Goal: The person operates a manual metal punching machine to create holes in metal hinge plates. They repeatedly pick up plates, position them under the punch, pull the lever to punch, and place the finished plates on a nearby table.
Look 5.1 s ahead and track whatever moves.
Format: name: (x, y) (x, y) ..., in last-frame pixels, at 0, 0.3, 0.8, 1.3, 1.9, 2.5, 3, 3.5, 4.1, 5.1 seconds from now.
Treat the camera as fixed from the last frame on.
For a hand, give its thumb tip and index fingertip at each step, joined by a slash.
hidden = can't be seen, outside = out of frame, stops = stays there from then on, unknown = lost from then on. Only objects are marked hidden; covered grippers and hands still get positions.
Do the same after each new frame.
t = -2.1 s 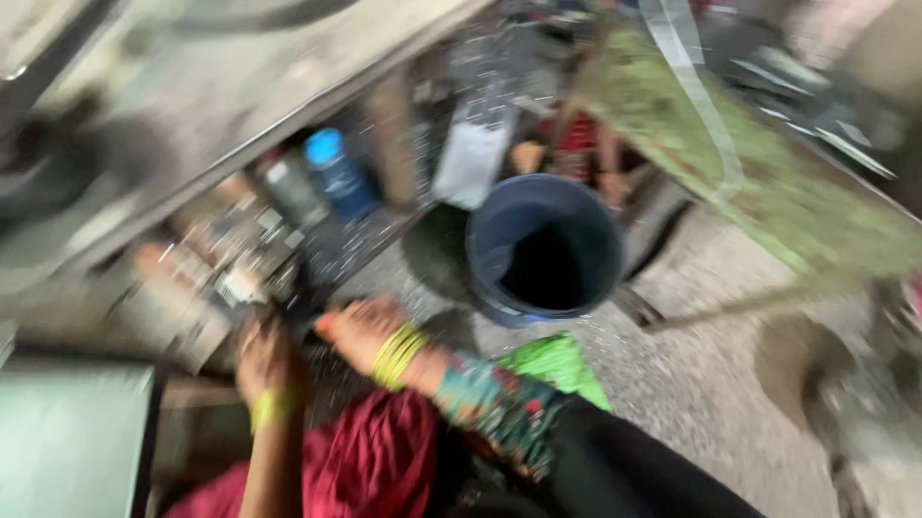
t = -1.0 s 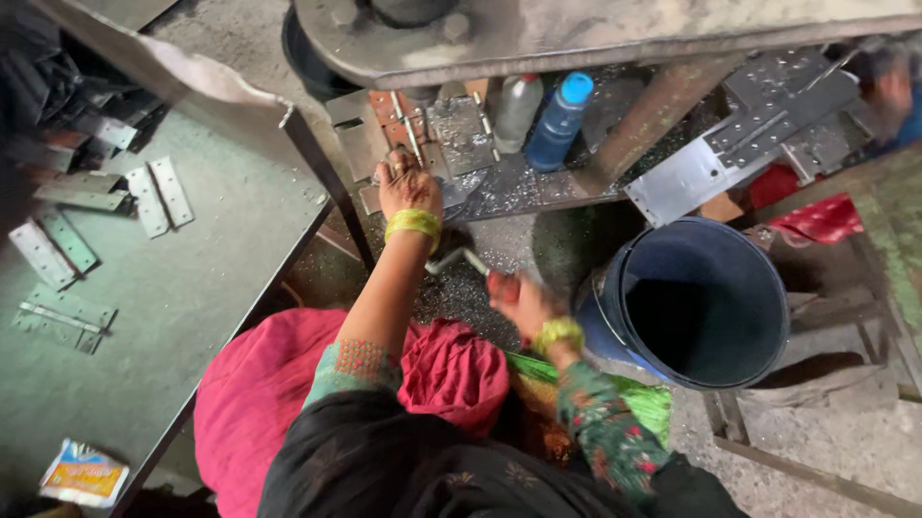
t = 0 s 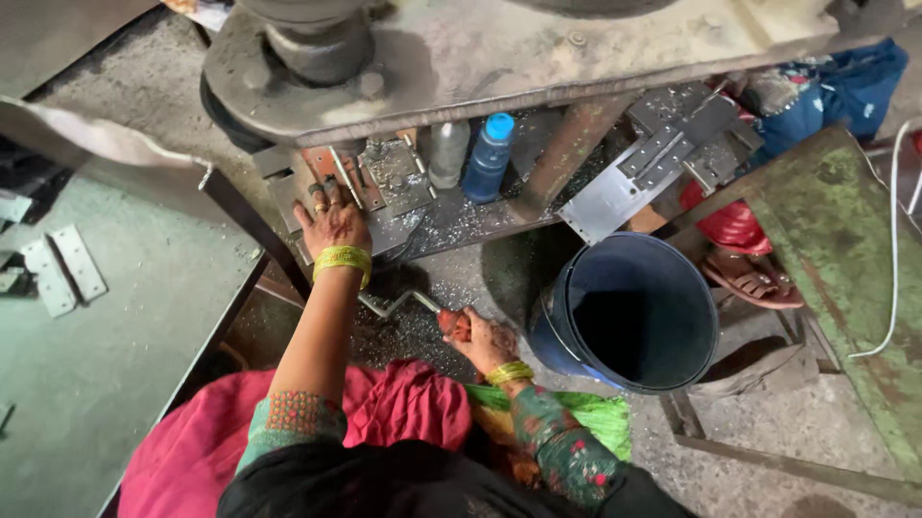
steel butt hinge: (353, 187) (348, 176) (345, 169) (334, 165) (351, 187) (357, 215) (363, 240) (364, 216) (358, 201) (331, 159)
left hand: (349, 215)/(345, 196) (351, 210)/(346, 185) (359, 211)/(359, 202) (346, 192)/(337, 166) (344, 205)/(337, 173) (372, 223)/(370, 195) (368, 253)/(358, 212) (383, 237)/(358, 209) (366, 227)/(357, 220) (332, 188)/(324, 177)
right hand: (442, 342)/(462, 316) (447, 335)/(468, 312) (449, 332)/(466, 309) (444, 341)/(468, 314) (452, 344)/(471, 322) (449, 329)/(464, 310) (437, 331)/(458, 309) (449, 322)/(461, 300) (446, 324)/(466, 312) (451, 334)/(469, 308)

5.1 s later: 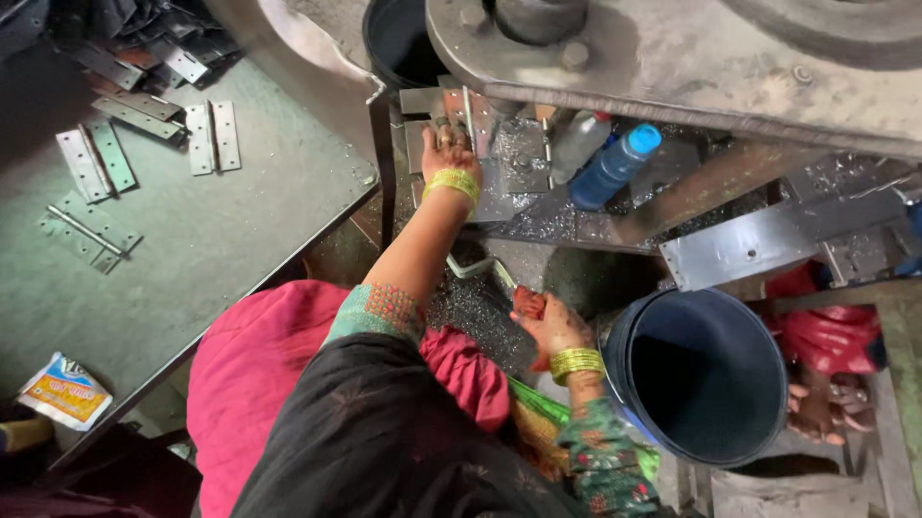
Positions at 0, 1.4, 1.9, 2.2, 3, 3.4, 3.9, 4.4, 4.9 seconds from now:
bent metal lever with red cloth grip: (503, 275) (489, 284) (489, 284) (489, 284) (509, 278) (525, 252) (533, 252) (506, 280) (496, 278)
blue plastic bucket: (697, 378) (630, 340) (611, 337) stops
steel butt hinge: hidden hidden hidden hidden hidden hidden hidden (185, 193) (334, 256)
steel butt hinge: (89, 232) (89, 232) (89, 232) (89, 232) (89, 232) (61, 212) (246, 258) stops
steel butt hinge with greenish sheen: (97, 160) (97, 160) (97, 160) (97, 160) (97, 160) (97, 160) (107, 144) (103, 207) (98, 282)
right hand: (511, 327)/(536, 309) (554, 367)/(557, 352) (536, 367)/(544, 349) (537, 370)/(542, 344) (527, 319)/(544, 283) (569, 295)/(584, 272) (572, 273)/(586, 265) (523, 334)/(547, 311) (465, 326)/(491, 289)

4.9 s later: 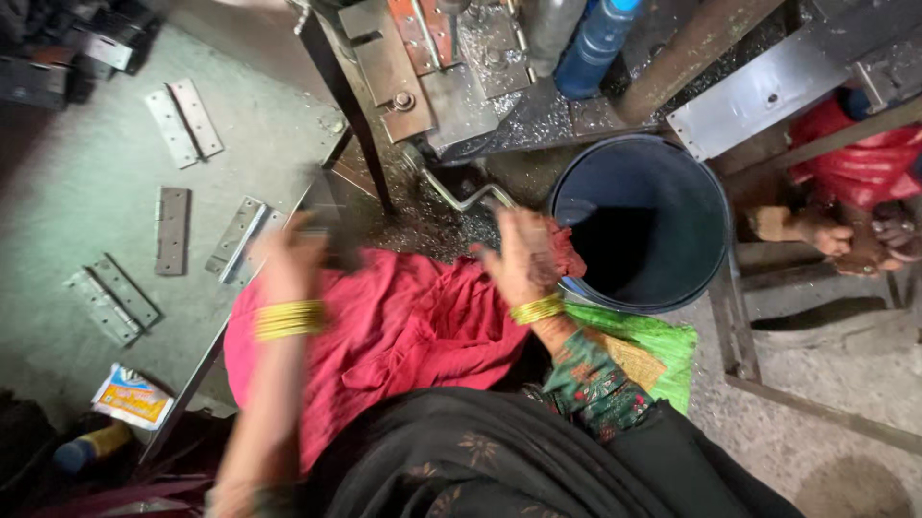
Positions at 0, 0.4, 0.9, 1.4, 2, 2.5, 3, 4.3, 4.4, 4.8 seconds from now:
bent metal lever with red cloth grip: (500, 197) (500, 197) (505, 192) (503, 190) (506, 198) (507, 199) (508, 199) (507, 173) (507, 174) (509, 187)
steel butt hinge: (331, 216) (475, 226) (454, 104) (454, 91) (448, 72) (441, 63) (437, 44) (454, 89) (454, 103) (455, 84)
left hand: (314, 239)/(308, 223) (458, 226)/(455, 209) (453, 117)/(427, 84) (463, 129)/(455, 110) (462, 107)/(448, 84) (452, 103)/(437, 90) (447, 91)/(438, 69) (463, 94)/(449, 79) (462, 124)/(451, 105) (450, 97)/(440, 77)
right hand: (482, 254)/(499, 209) (491, 242)/(489, 210) (529, 245)/(544, 214) (536, 241)/(550, 210) (537, 241)/(544, 208) (534, 244)/(545, 210) (534, 247)/(548, 209) (543, 219)/(551, 182) (543, 223)/(552, 190) (540, 240)/(552, 209)

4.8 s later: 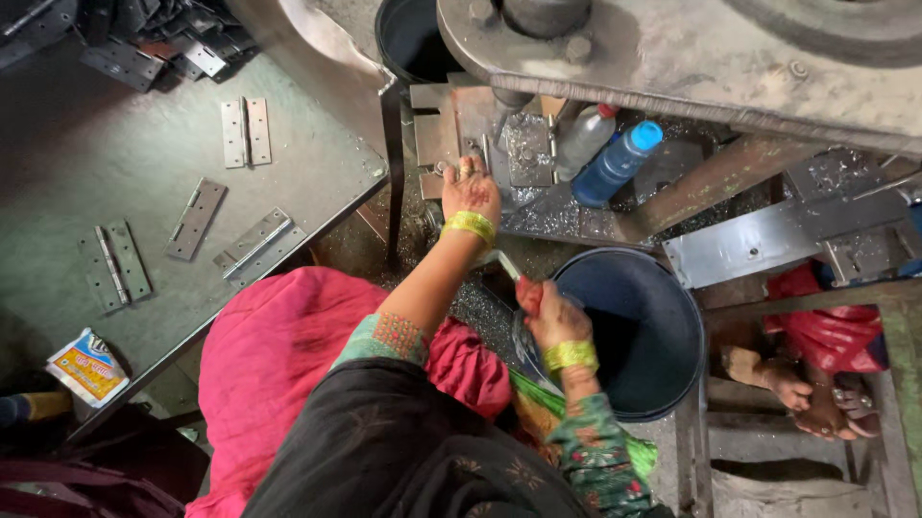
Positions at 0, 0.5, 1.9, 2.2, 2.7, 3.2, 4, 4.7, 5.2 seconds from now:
steel butt hinge: (484, 167) (488, 168) (482, 111) stops
steel butt hinge: (258, 246) (258, 246) (258, 246) (258, 246) (258, 246) (268, 223) (487, 184) (487, 169) (486, 170)
left hand: (477, 176)/(472, 158) (486, 200)/(481, 187) (462, 125)/(471, 106) (419, 168)/(418, 156) (292, 245)/(264, 196) (288, 231)/(259, 211) (489, 214)/(484, 195) (488, 207)/(484, 191) (487, 203)/(484, 193)

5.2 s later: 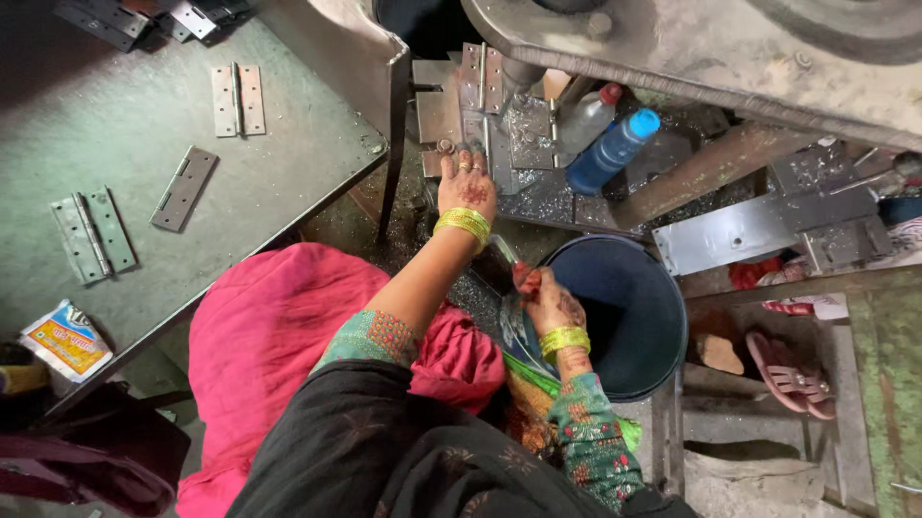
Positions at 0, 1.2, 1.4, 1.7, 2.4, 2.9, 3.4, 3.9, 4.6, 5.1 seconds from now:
steel butt hinge: (487, 148) (487, 133) (482, 132) (485, 131) (484, 117) (484, 94) (491, 158) (483, 167) (488, 156) (482, 134)
left hand: (483, 185)/(478, 175) (475, 170)/(468, 150) (473, 170)/(467, 163) (470, 167)/(462, 163) (471, 154)/(466, 133) (465, 131)/(461, 118) (466, 203)/(474, 173) (515, 164)/(514, 161) (486, 192)/(479, 171) (481, 168)/(473, 155)

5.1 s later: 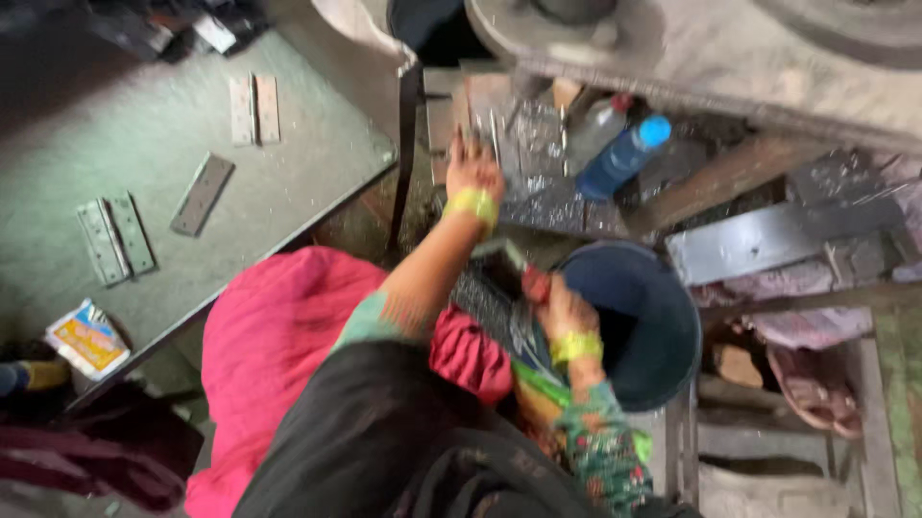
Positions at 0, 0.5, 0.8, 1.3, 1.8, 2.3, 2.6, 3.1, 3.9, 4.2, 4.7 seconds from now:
steel butt hinge: (491, 141) (492, 124) (494, 120) (491, 102) (514, 192) (509, 291) (512, 276) (534, 255) (484, 259) (493, 278) (493, 281)
left hand: (491, 174)/(483, 160) (488, 153)/(481, 133) (493, 155)/(487, 136) (485, 137)/(480, 112) (499, 209)/(504, 184) (494, 306)/(504, 286) (488, 318)/(493, 306) (487, 310)/(508, 305) (478, 293)/(473, 260) (480, 301)/(473, 273) (482, 304)/(476, 276)
right hand: (530, 299)/(539, 292) (528, 315)/(544, 296) (519, 318)/(536, 294) (524, 318)/(541, 293) (550, 259)/(530, 254) (574, 285)/(549, 282) (574, 291)/(557, 278) (550, 299)/(543, 289) (485, 330)/(511, 275) (501, 325)/(525, 275) (505, 316)/(525, 278)

